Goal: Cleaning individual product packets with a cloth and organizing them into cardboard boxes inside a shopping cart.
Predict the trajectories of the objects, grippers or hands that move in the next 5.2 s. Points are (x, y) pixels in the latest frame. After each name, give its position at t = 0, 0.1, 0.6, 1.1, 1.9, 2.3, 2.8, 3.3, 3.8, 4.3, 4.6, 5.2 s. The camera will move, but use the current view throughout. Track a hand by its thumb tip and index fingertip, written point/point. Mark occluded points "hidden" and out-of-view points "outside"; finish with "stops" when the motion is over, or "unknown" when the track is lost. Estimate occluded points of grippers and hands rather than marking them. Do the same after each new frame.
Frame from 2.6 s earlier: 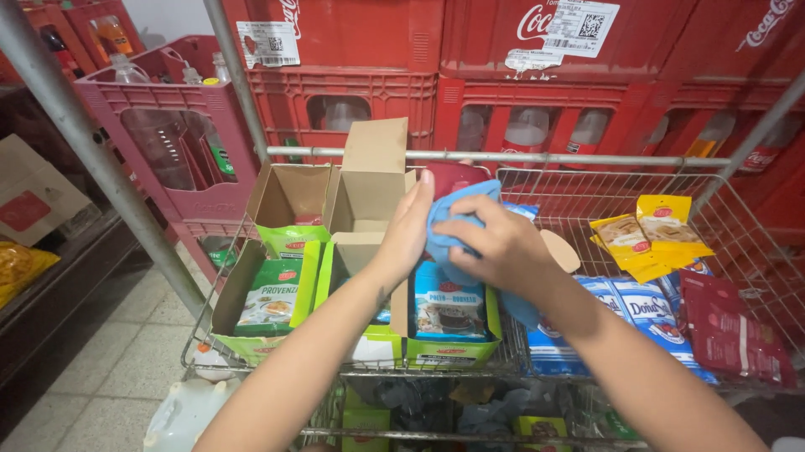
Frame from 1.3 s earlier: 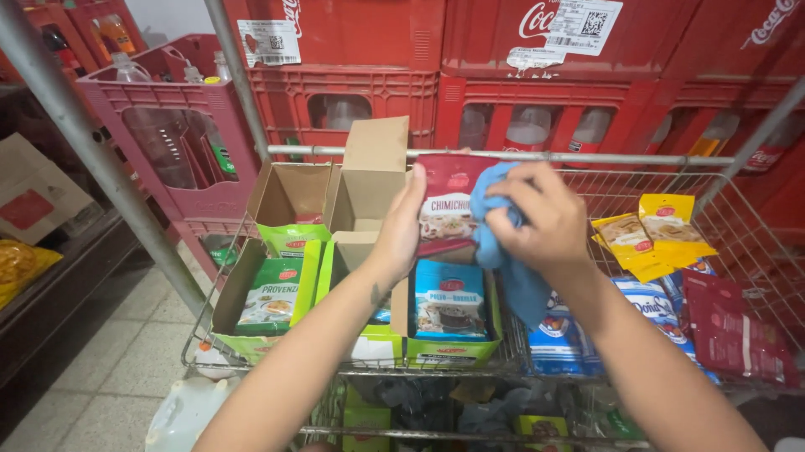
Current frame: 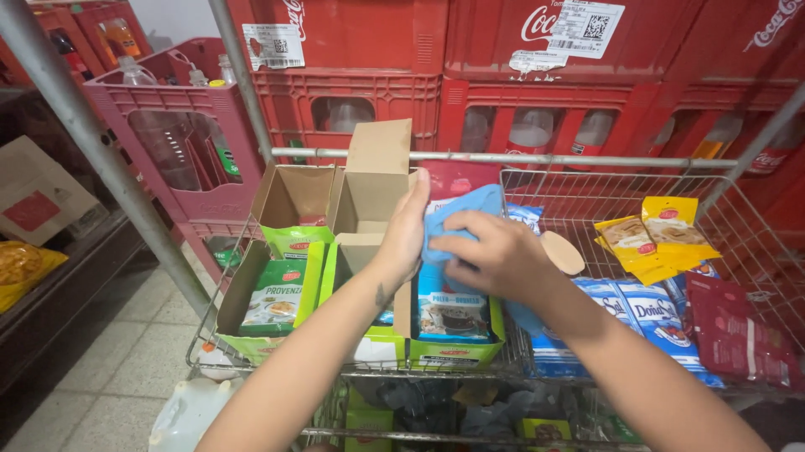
dark red chimichurri packet: (454, 191) (451, 195) (461, 206) (460, 224) (473, 215) (474, 206) (475, 194) (463, 192) (461, 168) (448, 174) (445, 172) (459, 198)
blue cleaning cloth: (470, 226) (466, 226) (531, 229) (520, 264) (519, 243) (482, 220) (525, 219) (501, 224) (466, 221) (467, 229) (470, 225) (504, 229)
left hand: (435, 173)/(461, 171) (430, 172)/(457, 167) (429, 176)/(454, 167) (440, 175)/(453, 185) (466, 196)/(482, 184) (468, 212)/(479, 175) (457, 193)/(462, 159) (444, 185)/(453, 153) (433, 177)/(443, 150) (423, 172)/(431, 143) (416, 168)/(422, 141) (441, 179)/(452, 155)
right hand: (450, 252)/(437, 243) (457, 254)/(445, 245) (553, 173)/(546, 160) (489, 215)/(491, 153) (505, 185)/(503, 170) (480, 204)/(482, 181) (533, 164)/(543, 149) (502, 193)/(501, 169) (469, 220)/(462, 202) (471, 232)/(469, 209) (471, 218)/(466, 202) (502, 186)/(506, 173)

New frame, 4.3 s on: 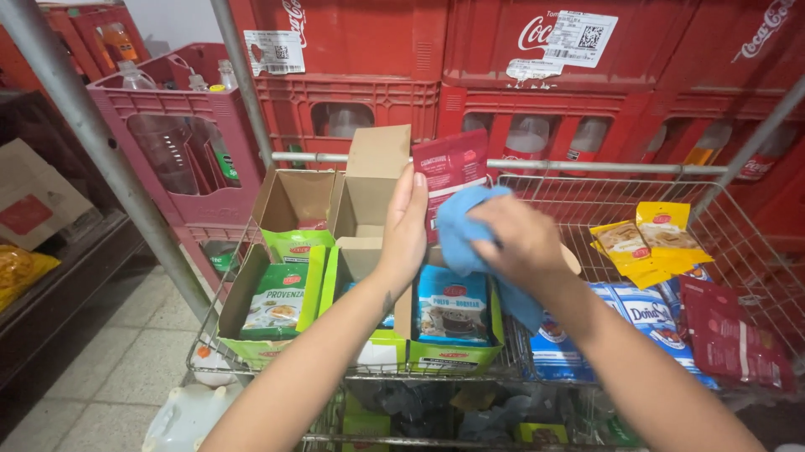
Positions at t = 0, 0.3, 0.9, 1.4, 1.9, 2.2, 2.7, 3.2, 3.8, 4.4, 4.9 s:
dark red chimichurri packet: (450, 180) (447, 178) (461, 203) (452, 198) (444, 190) (459, 212) (454, 191) (464, 190) (482, 179) (461, 189) (447, 200)
blue cleaning cloth: (468, 234) (470, 229) (504, 234) (492, 243) (472, 238) (496, 239) (471, 239) (468, 240) (482, 241) (470, 237) (484, 242)
left hand: (426, 177)/(433, 149) (419, 173)/(424, 147) (444, 184)/(454, 161) (433, 180)/(438, 158) (419, 177)/(432, 153) (456, 194)/(465, 173) (430, 179)/(441, 156) (441, 179)/(451, 164) (450, 192)/(463, 177) (435, 180)/(450, 162) (431, 178)/(447, 162)
right hand: (471, 236)/(469, 214) (472, 223)/(467, 207) (503, 191)/(507, 179) (487, 217)/(498, 215) (460, 259)/(460, 245) (488, 208)/(499, 208) (463, 253)/(467, 238) (464, 256)/(463, 238) (473, 237)/(473, 219) (458, 253)/(461, 236) (478, 237)/(483, 222)

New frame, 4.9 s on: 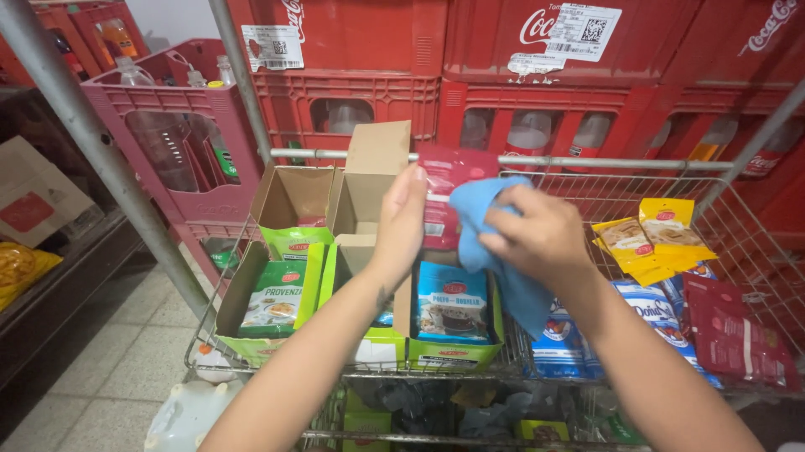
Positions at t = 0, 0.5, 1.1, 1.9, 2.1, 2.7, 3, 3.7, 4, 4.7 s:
dark red chimichurri packet: (448, 196) (459, 208) (449, 196) (457, 198) (463, 187) (455, 183) (447, 171) (433, 169) (428, 173) (466, 178)
blue cleaning cloth: (485, 239) (502, 237) (490, 238) (489, 229) (509, 226) (503, 229) (456, 230) (447, 233) (495, 240) (466, 230)
left hand: (430, 174)/(447, 157) (442, 183)/(459, 170) (426, 172)/(443, 157) (444, 183)/(456, 159) (441, 180)/(454, 154) (429, 177)/(440, 149) (414, 169)/(423, 143) (402, 165)/(405, 140) (390, 165)/(396, 143) (438, 178)/(448, 156)
right hand: (479, 233)/(485, 219) (489, 209)/(501, 196) (481, 223)/(488, 212) (485, 204)/(500, 204) (516, 180)/(525, 190) (504, 188)/(516, 201) (455, 234)/(463, 225) (449, 243)/(447, 230) (489, 210)/(501, 215) (467, 233)/(468, 221)

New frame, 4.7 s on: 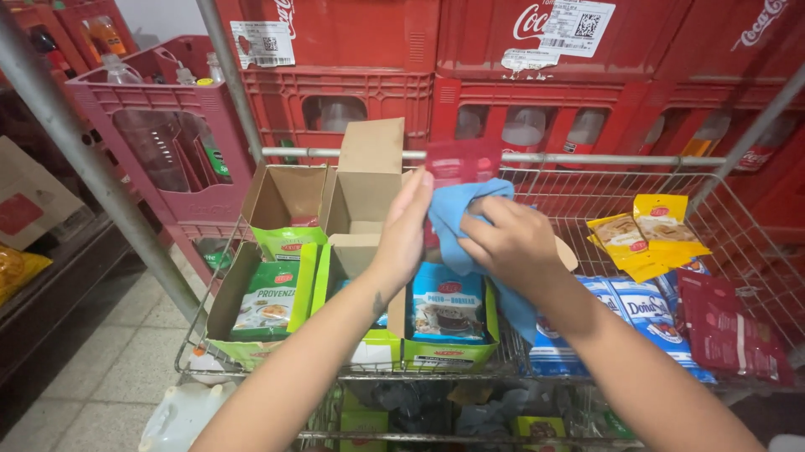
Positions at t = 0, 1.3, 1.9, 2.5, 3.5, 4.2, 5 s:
dark red chimichurri packet: (460, 176) (454, 195) (470, 179) (434, 179) (440, 185) (483, 221) (478, 196)
blue cleaning cloth: (462, 229) (503, 228) (467, 232) (478, 240) (518, 229) (523, 249) (543, 217)
left hand: (433, 176)/(442, 154) (433, 182)/(443, 161) (444, 186)/(456, 165) (399, 170)/(410, 153) (408, 171)/(421, 153) (448, 192)/(462, 185) (456, 194)/(453, 186)
right hand: (463, 232)/(463, 220) (500, 184)/(513, 197) (458, 238)/(470, 220) (470, 225)/(483, 226) (508, 172)/(551, 146) (498, 192)/(506, 178) (541, 160)/(554, 149)

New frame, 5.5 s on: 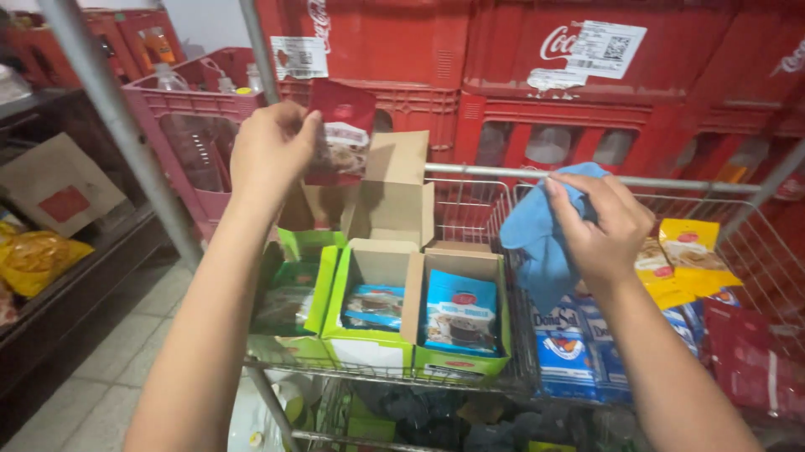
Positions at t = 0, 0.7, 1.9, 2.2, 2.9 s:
dark red chimichurri packet: (340, 132) (326, 218) (331, 222) stops
blue cleaning cloth: (545, 235) (527, 238) (534, 250) (542, 268) (522, 234)
left hand: (318, 119)/(313, 124) (327, 197)/(318, 202) (494, 220)/(484, 225) (495, 227)/(482, 235) (491, 219)/(477, 231)
right hand: (547, 177)/(549, 176) (531, 184)/(537, 184) (532, 190)/(536, 182) (542, 210)/(553, 207) (516, 195)/(526, 167)

